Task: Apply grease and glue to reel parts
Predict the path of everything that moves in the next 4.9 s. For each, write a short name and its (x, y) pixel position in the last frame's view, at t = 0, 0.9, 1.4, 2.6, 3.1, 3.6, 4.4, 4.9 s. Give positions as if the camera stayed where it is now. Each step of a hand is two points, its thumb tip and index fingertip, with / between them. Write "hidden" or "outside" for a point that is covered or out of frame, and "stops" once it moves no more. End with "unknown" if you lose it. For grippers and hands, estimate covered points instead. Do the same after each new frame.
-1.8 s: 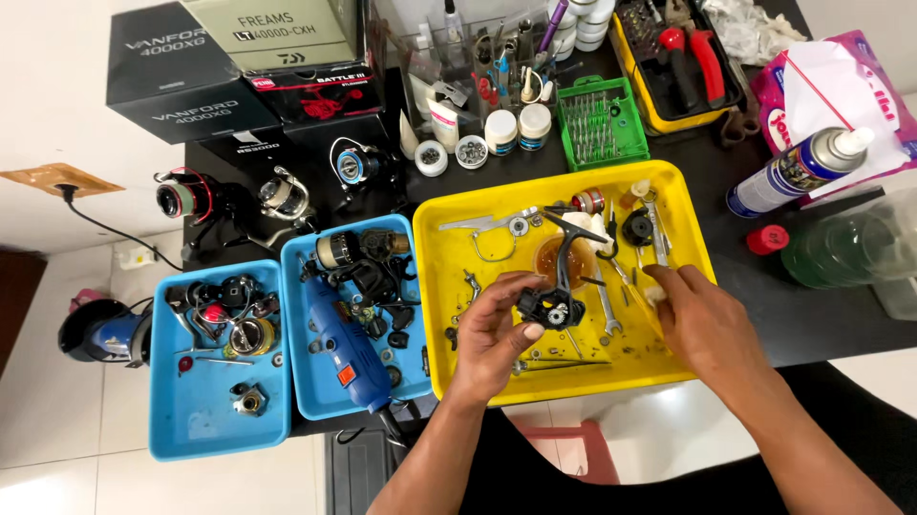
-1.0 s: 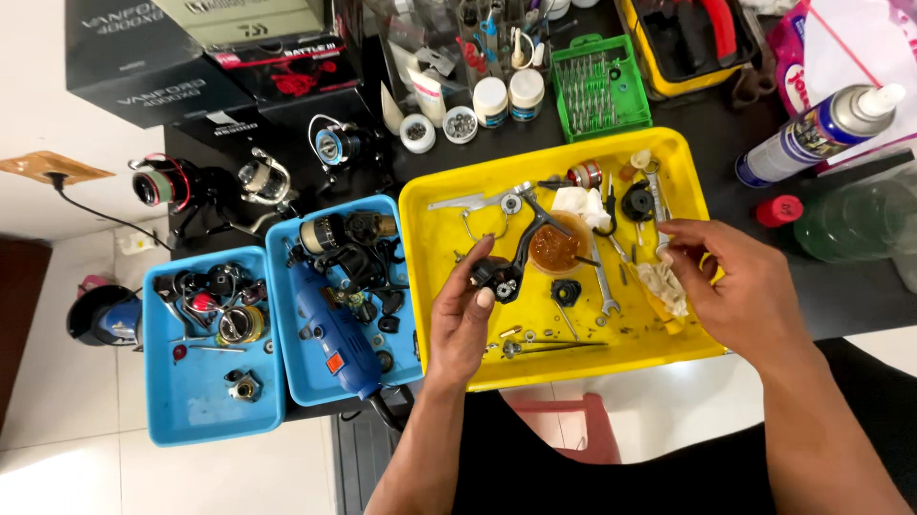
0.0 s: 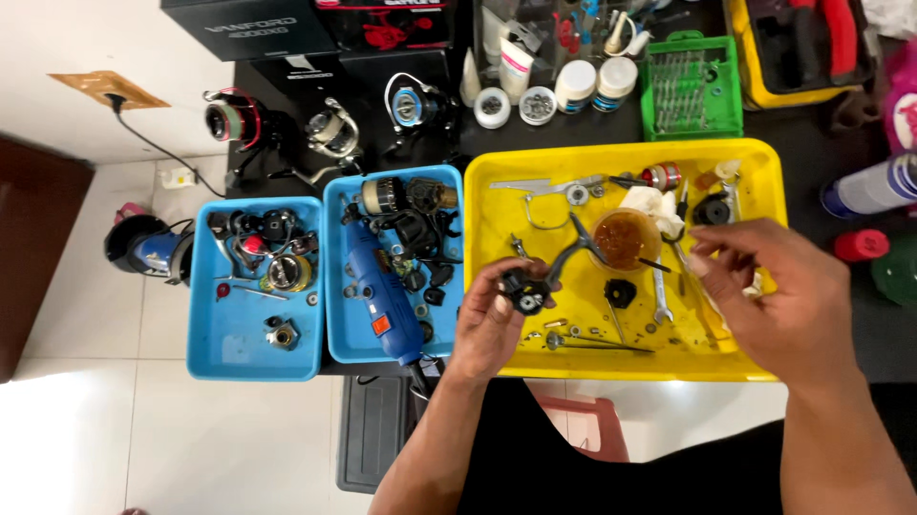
black fishing reel body: (536, 286) (474, 274) (452, 284) (560, 276) stops
round black reel housing cap: (619, 292) (619, 292) (619, 292) (619, 292) (619, 292) (612, 312) (517, 269) (484, 281)
crumpled stained tissue: (748, 286) (748, 286) (748, 286) (720, 304) (733, 290) stops
left hand: (508, 300)/(524, 266) (440, 290)/(453, 250) (409, 306)/(418, 266) (560, 289)/(553, 259) (560, 294)/(552, 255) (560, 312)/(560, 287) (502, 274)/(522, 248) (466, 280)/(501, 260)
right hand: (699, 255)/(695, 237) (581, 324)/(580, 304) (582, 322)/(581, 307) (722, 299)/(729, 309) (637, 312)/(651, 280) (617, 337)/(636, 300) (660, 307)/(666, 279) (681, 331)/(673, 314)

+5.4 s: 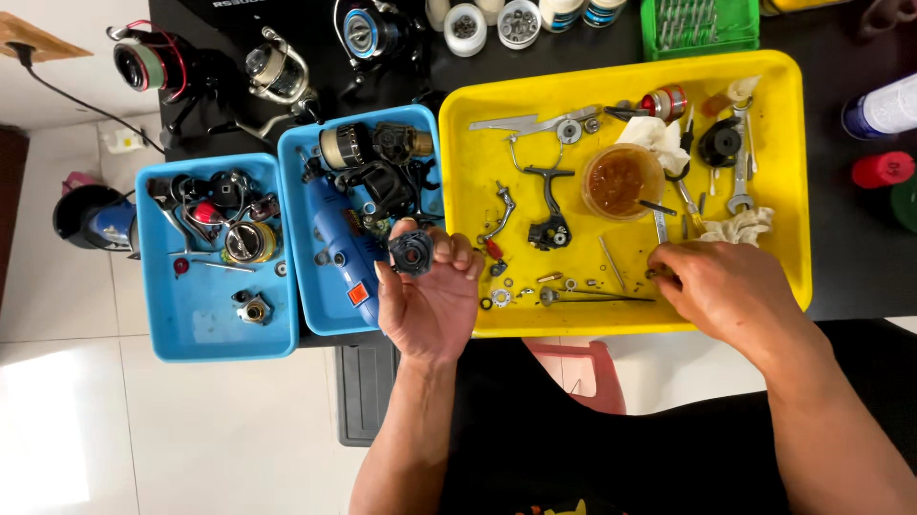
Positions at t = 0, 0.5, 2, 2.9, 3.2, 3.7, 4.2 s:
round black reel housing cap: (411, 252) (433, 257) (476, 260) (441, 275) (427, 272) (409, 279) (413, 280)
left hand: (383, 266)/(412, 231) (406, 271)/(433, 233) (456, 278)/(473, 232) (412, 300)/(424, 257) (400, 298)/(406, 247) (372, 308)/(379, 255) (373, 309)/(382, 255)
right hand: (662, 277)/(666, 280) (654, 270)/(662, 268) (648, 260)/(656, 250) (589, 289)/(585, 271) (565, 299)/(561, 284) (506, 286)/(502, 273) (503, 287)/(508, 279)

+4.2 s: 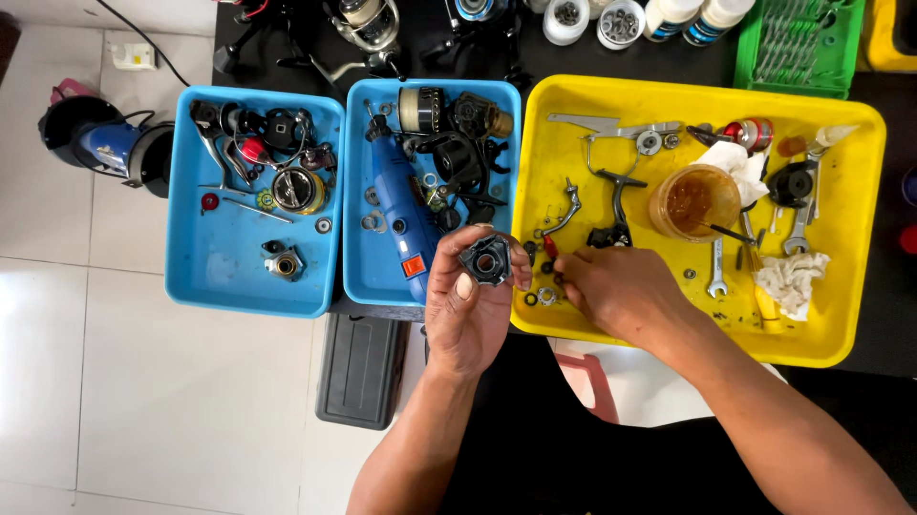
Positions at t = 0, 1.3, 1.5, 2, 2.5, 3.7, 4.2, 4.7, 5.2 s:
round black reel housing cap: (486, 262) (698, 302) (701, 306) (718, 317) (715, 319) (728, 289) (716, 277) (711, 271) (734, 286)
small clear oil bottle: (812, 140) (812, 140) (812, 140) (812, 140) (812, 140) (812, 140) (812, 140) (818, 146) (874, 197)
left hand: (466, 283)/(481, 229) (689, 328)/(691, 276) (694, 336)/(696, 283) (694, 336)/(701, 299) (693, 334)/(694, 310) (697, 311)/(699, 265) (671, 296)/(665, 261) (689, 279)/(714, 234) (706, 300)/(731, 259)
right hand: (567, 286)/(570, 279) (752, 313)/(743, 302) (739, 319)/(750, 308) (737, 323)/(765, 299) (724, 329)/(743, 301) (785, 363)/(762, 332) (801, 367)/(754, 310) (830, 154)/(865, 141) (871, 214)/(907, 195)

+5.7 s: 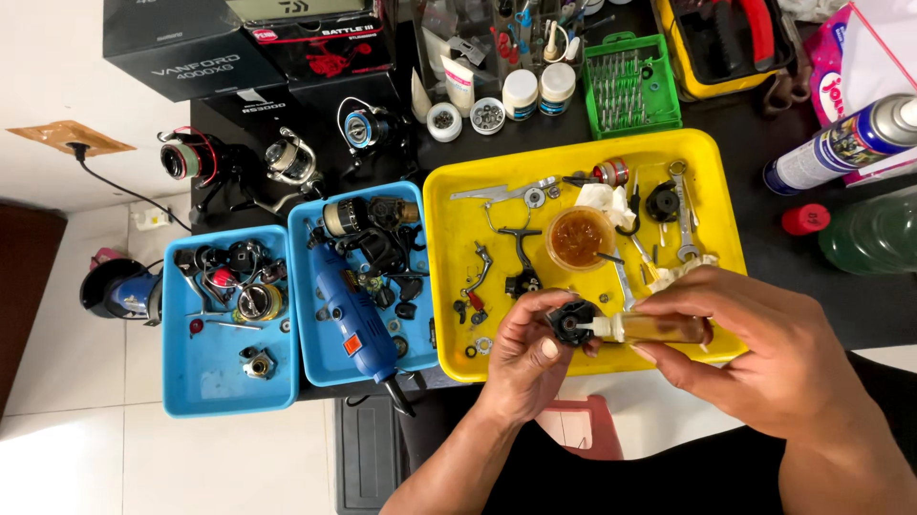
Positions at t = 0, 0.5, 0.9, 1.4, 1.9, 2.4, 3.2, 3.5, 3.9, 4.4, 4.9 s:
right hand: (642, 348)/(648, 308) (634, 355)/(643, 315) (635, 350)/(640, 313) (631, 344)/(644, 313) (627, 341)/(640, 316) (623, 340)/(632, 316) (628, 340)/(633, 319) (625, 344)/(627, 320) (626, 344)/(640, 319) stops

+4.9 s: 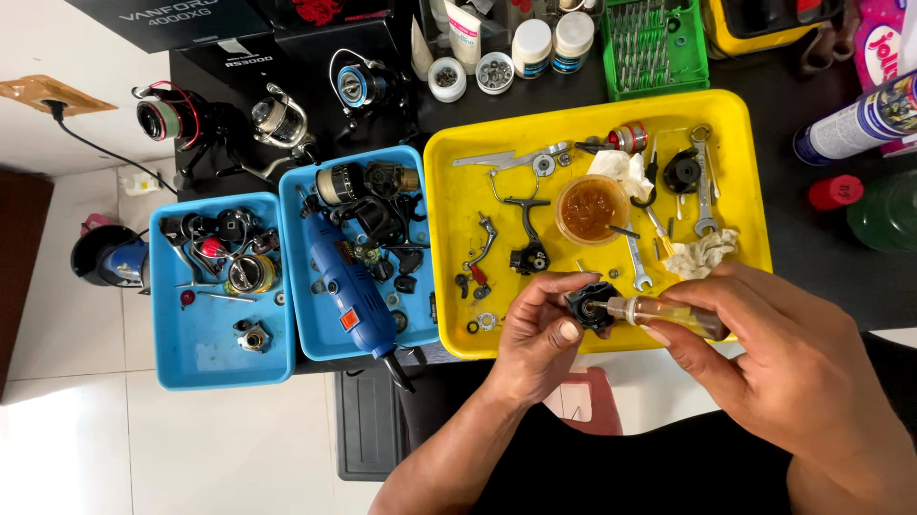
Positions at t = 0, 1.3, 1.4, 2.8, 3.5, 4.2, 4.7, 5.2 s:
round black reel housing cap: (592, 305) (592, 303) (592, 302) (535, 241) stops
small clear oil bottle: (669, 315) (657, 314) (657, 312) (590, 239) stops
left hand: (574, 328)/(590, 282) (575, 323)/(589, 279) (574, 321)/(588, 277) (514, 240)/(544, 226) stops
right hand: (652, 333)/(668, 306) (638, 331)/(661, 307) (637, 329)/(659, 305) (582, 260)/(585, 227) (583, 263)/(589, 227) (589, 261)/(592, 228) stops

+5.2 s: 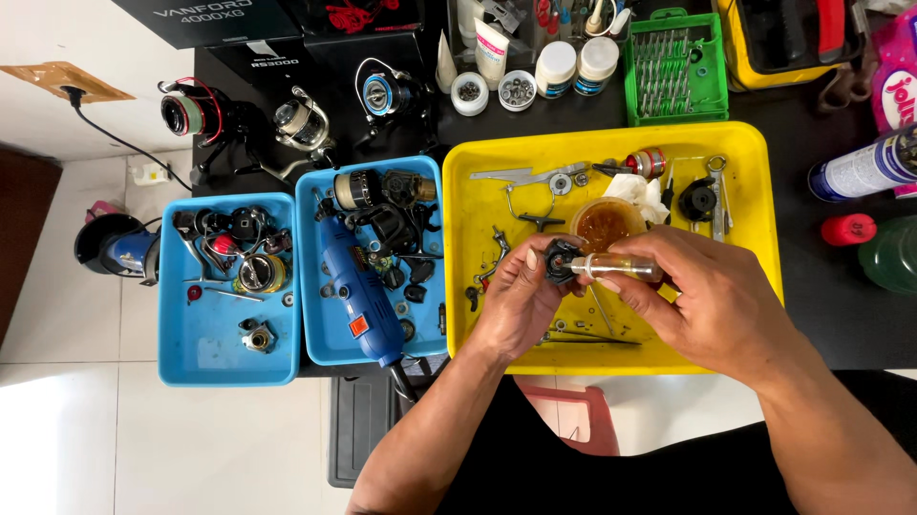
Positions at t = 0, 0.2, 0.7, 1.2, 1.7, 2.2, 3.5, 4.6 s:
small clear oil bottle: (619, 266) (617, 267) (619, 265) (625, 266) (620, 277) (619, 277) (619, 272) (723, 230)
right hand: (615, 282)/(619, 254) (613, 287)/(618, 255) (611, 283)/(620, 253) (619, 285)/(626, 255) (610, 289)/(623, 263) (609, 287)/(618, 262) (606, 286)/(612, 261) (717, 252)/(724, 212)

